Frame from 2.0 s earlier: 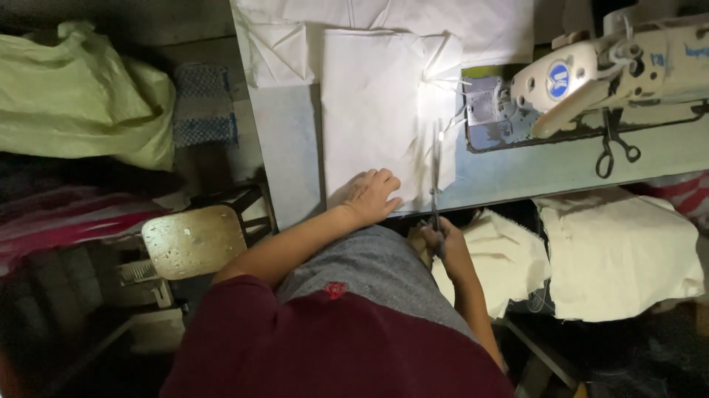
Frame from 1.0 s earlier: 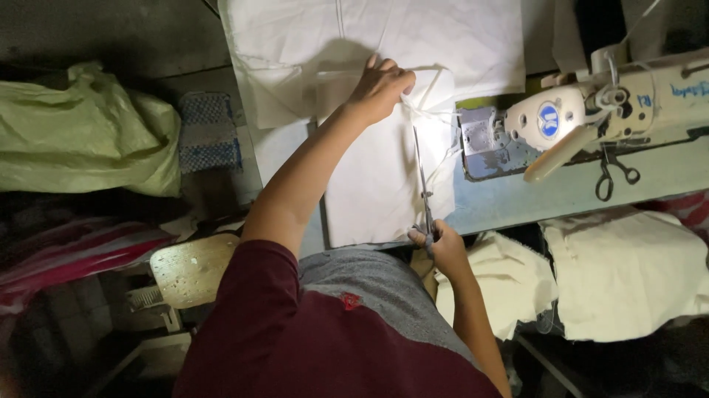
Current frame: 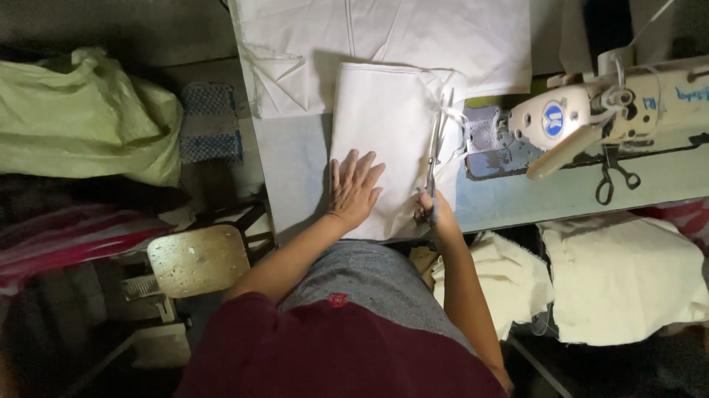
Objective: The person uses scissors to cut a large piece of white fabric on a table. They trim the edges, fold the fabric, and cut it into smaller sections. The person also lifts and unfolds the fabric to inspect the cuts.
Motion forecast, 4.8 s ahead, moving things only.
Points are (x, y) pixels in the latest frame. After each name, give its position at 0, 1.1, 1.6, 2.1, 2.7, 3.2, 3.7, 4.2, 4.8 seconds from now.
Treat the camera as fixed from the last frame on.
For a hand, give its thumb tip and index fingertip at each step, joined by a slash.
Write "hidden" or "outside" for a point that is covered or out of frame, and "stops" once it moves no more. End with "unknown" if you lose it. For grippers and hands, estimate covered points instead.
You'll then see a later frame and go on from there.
large tailor's scissors: (432, 163) (456, 279) (432, 300) (450, 292) (434, 296) (451, 294) (442, 294) (428, 291) (438, 292)
small folded white fabric: (388, 144) (372, 157) (373, 166) stops
left hand: (381, 189)/(383, 165) (390, 216)/(389, 199) (398, 231)/(400, 224) (402, 237)/(413, 231) (396, 225)/(398, 219) (402, 225)/(401, 222) (410, 238)/(407, 219) (381, 200)/(371, 186) (412, 245)/(414, 223)
right hand: (419, 186)/(419, 202) (441, 315)/(449, 322) (435, 343)/(443, 345) (444, 326)/(439, 331) (432, 339)/(428, 328) (449, 334)/(440, 334) (438, 339)/(437, 337) (427, 337)/(424, 330) (441, 333)/(433, 325)

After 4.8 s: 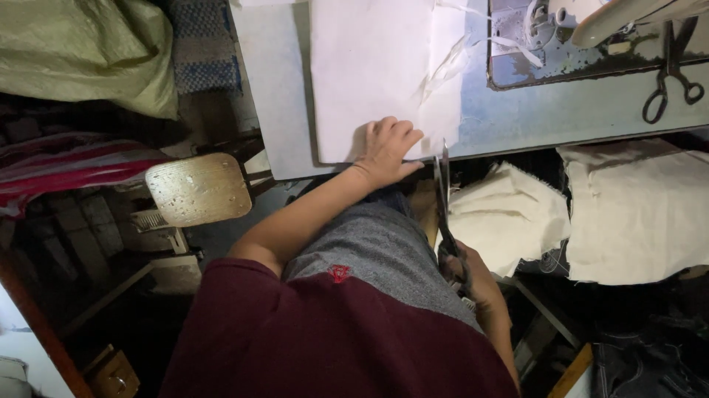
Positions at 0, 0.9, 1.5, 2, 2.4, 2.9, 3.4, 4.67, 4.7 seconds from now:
large tailor's scissors: (443, 216) (436, 216) (423, 204) (456, 220) (438, 220) (437, 206) (435, 198) stops
small folded white fabric: (374, 72) (373, 68) (375, 67) (383, 76) (380, 79) (391, 77) (382, 60) (378, 77) (378, 77)
left hand: (417, 164)/(420, 138) (406, 143)/(405, 126) (397, 102)/(386, 90) (408, 161)/(423, 152) (415, 155)/(425, 156) (381, 72)/(380, 70) outside (416, 159)/(420, 158) (417, 159)/(420, 160)
right hand: (443, 256)/(435, 252) (432, 255)/(430, 259) (420, 253)/(417, 241) (442, 258)/(439, 262) (424, 257)/(433, 258) (428, 240)/(434, 247) (424, 237)/(434, 246) (417, 238)/(434, 243) (418, 238)/(435, 243)

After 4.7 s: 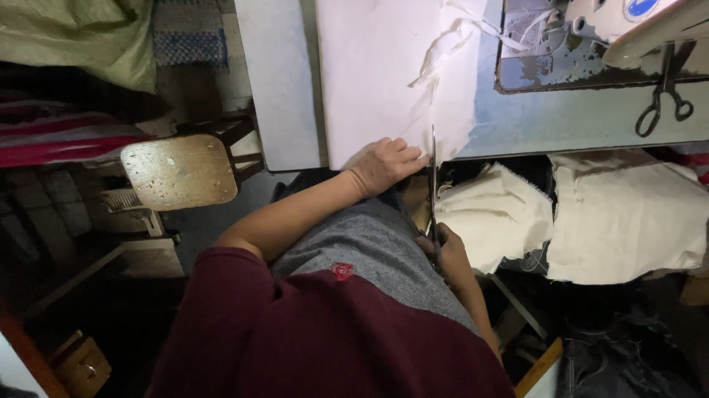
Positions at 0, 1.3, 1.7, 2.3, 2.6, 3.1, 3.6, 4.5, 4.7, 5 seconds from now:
large tailor's scissors: (433, 199) (425, 176) (425, 181) (424, 157) (425, 146) (431, 121) (436, 107) (489, 93) (502, 72) (508, 86)
small folded white fabric: (385, 72) (385, 81) (385, 79) (382, 90) (379, 87) (380, 91) (378, 90) (378, 100) (379, 98) (438, 135)
narrow white fabric strip: hidden hidden hidden hidden hidden hidden hidden (562, 120) (603, 162) (603, 162)
left hand: (418, 160)/(422, 161) (403, 187)/(409, 191) (398, 186)/(408, 189) (385, 192)/(402, 193) (378, 192)/(395, 189) (377, 197)/(399, 195) (378, 197)/(396, 196) (330, 103)/(342, 98) (338, 110)/(347, 85) (389, 166)/(417, 176)
right hand: (414, 239)/(429, 244) (408, 217)/(408, 206) (398, 221)/(411, 226) (405, 196)/(409, 204) (408, 185)/(414, 193) (411, 163)/(420, 173) (412, 136)/(423, 160) (445, 142)/(469, 153) (461, 123)/(473, 113) (452, 168)/(532, 97)

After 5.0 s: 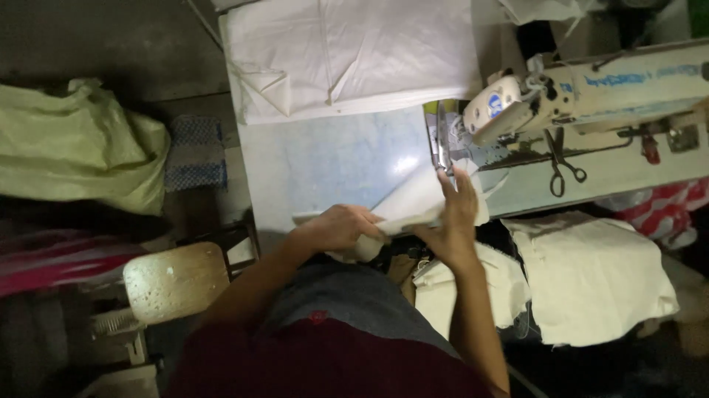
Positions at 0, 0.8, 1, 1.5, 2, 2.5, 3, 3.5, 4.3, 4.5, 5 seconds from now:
large tailor's scissors: (442, 155) (442, 155) (442, 155) (442, 155) (442, 155) (439, 162) (443, 199) (480, 189) (483, 181) (484, 180) (484, 188)
small folded white fabric: (399, 210) (646, 315) (671, 315) (597, 270) stops
large folded white fabric: (349, 55) (385, 53) (394, 53) (382, 52) (363, 48) (352, 32) (354, 23) (333, 111) (333, 173) stops
left hand: (362, 233)/(384, 238) (370, 123)/(386, 107) (374, 107)/(382, 74) (371, 113)/(380, 102) (375, 112)/(377, 101) (369, 87)/(367, 88) (364, 101)/(372, 94) (328, 176)/(328, 175) (343, 211)/(345, 180) (343, 209)/(344, 179) (350, 215)/(365, 201)
right hand: (407, 227)/(441, 170) outside outside (495, 295)/(494, 288) (453, 230)/(456, 225) (426, 185)/(431, 169) (428, 219)/(440, 205) (473, 190)/(493, 190) (427, 212)/(433, 209) (458, 210)/(464, 204) (452, 217)/(469, 217)

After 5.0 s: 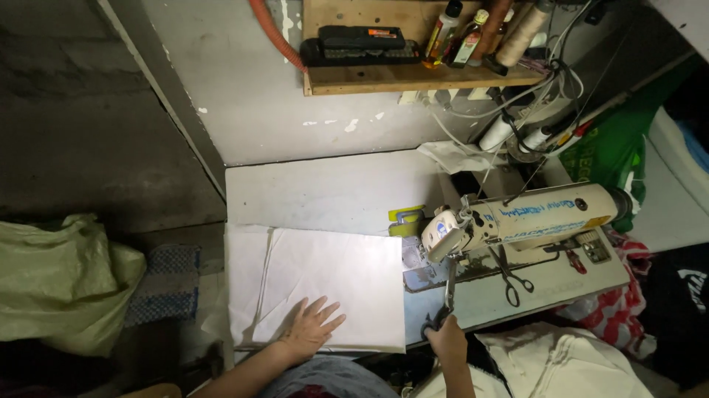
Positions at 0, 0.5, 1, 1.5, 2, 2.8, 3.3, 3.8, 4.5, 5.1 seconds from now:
large tailor's scissors: (449, 298) (443, 337) (392, 334) (390, 339) (418, 345) (365, 341) (384, 335) (381, 334) outside outside
large folded white fabric: (317, 287) (322, 272) (327, 266) (330, 269) (304, 278) (311, 284) (326, 280) (315, 286) stops
left hand: (330, 333)/(344, 317) (344, 319)/(354, 298) (350, 298)/(360, 287) (233, 326)/(228, 319) (198, 325)/(184, 322) (219, 357)/(215, 330) (222, 348)/(208, 340) (217, 323)/(219, 319) (278, 364)/(295, 349) (295, 351)/(293, 354)
right hand: (426, 330)/(442, 328) (425, 358)/(434, 368) (392, 358)/(397, 371) (383, 362)/(390, 368) (400, 364)/(410, 374) (366, 366)/(370, 374) (378, 357)/(385, 362) (376, 358)/(382, 361) outside outside

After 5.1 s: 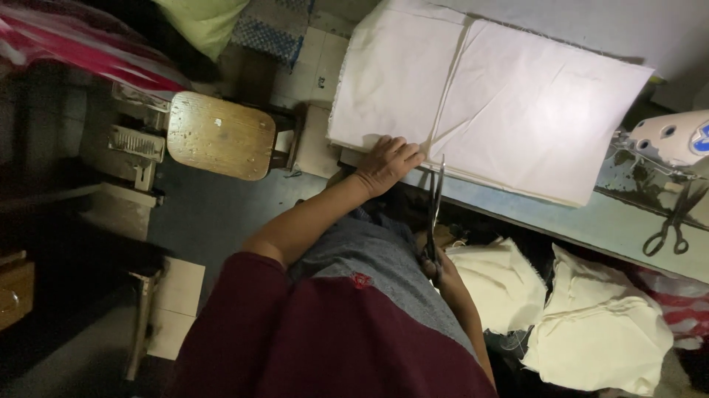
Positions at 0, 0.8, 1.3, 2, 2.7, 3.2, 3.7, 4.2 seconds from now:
large tailor's scissors: (432, 223) (571, 221) (603, 190) stops
large folded white fabric: (485, 105) (465, 112) (469, 112) (478, 112) (471, 111) (469, 115) (465, 114) (470, 109)
left hand: (415, 158)/(415, 161) (376, 148)/(375, 148) (394, 106)/(397, 98) (395, 103)/(401, 96) (410, 118)/(410, 83) (381, 78)/(388, 63) (385, 30)/(417, 21) (396, 15)/(408, 12)
right hand: (426, 260)/(422, 250) (536, 235)/(535, 247) (554, 163)/(559, 160) (566, 154)/(575, 155) (556, 150)/(556, 148) (554, 153)/(572, 158) (556, 151)/(569, 157) (562, 160)/(575, 166)

